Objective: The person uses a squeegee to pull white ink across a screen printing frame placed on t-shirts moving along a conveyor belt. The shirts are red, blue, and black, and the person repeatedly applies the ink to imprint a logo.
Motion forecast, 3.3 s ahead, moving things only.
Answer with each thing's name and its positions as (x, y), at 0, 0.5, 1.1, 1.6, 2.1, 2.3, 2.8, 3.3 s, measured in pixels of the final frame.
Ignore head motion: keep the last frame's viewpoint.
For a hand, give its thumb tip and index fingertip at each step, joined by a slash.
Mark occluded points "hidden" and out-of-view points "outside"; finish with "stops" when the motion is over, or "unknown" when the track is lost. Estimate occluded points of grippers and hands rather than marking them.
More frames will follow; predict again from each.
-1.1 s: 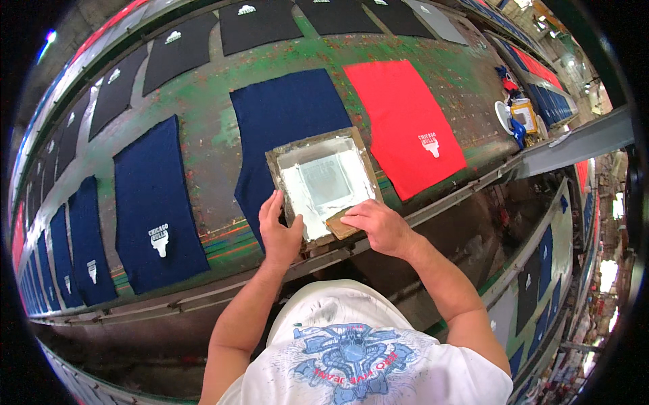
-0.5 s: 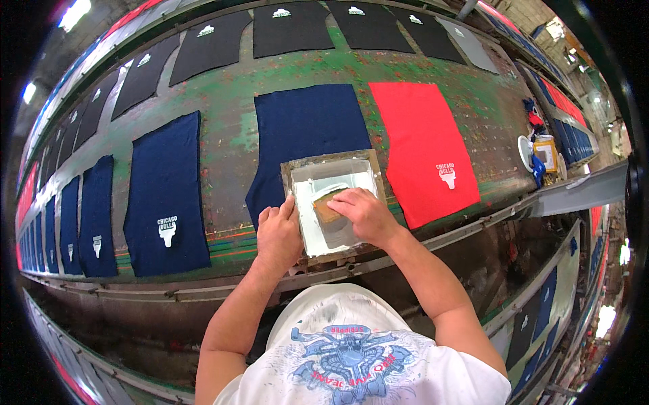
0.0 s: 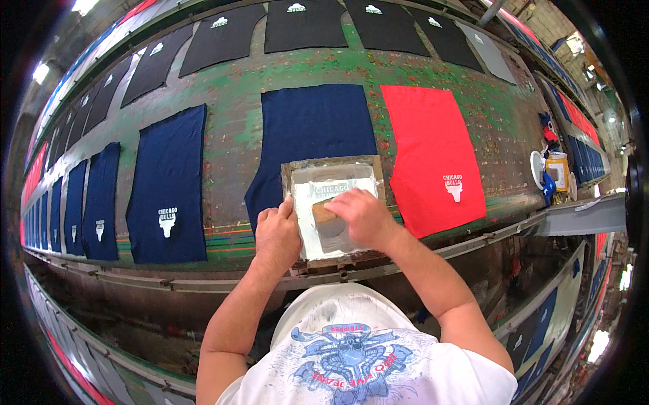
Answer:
wooden screen printing frame: (336, 211) (334, 212) (331, 207) (329, 208) (336, 209) (337, 211) (335, 184) (446, 192)
wooden squeegee: (330, 210) (332, 218) (331, 250) (334, 251) (345, 257) (344, 260) (336, 245) (438, 236)
left hand: (293, 228)/(295, 210) (293, 228)/(294, 211) (290, 226)/(287, 207) (288, 231)/(281, 208) (296, 236)/(289, 219) (297, 237)/(290, 224) (292, 224)/(282, 210) (415, 220)/(420, 206)
right hand: (346, 214)/(330, 204) (344, 226)/(330, 215) (352, 269)/(339, 255) (339, 174)/(335, 152) (314, 142)/(316, 139) (311, 136)/(314, 139) (415, 215)/(408, 190) (475, 225)/(476, 203)

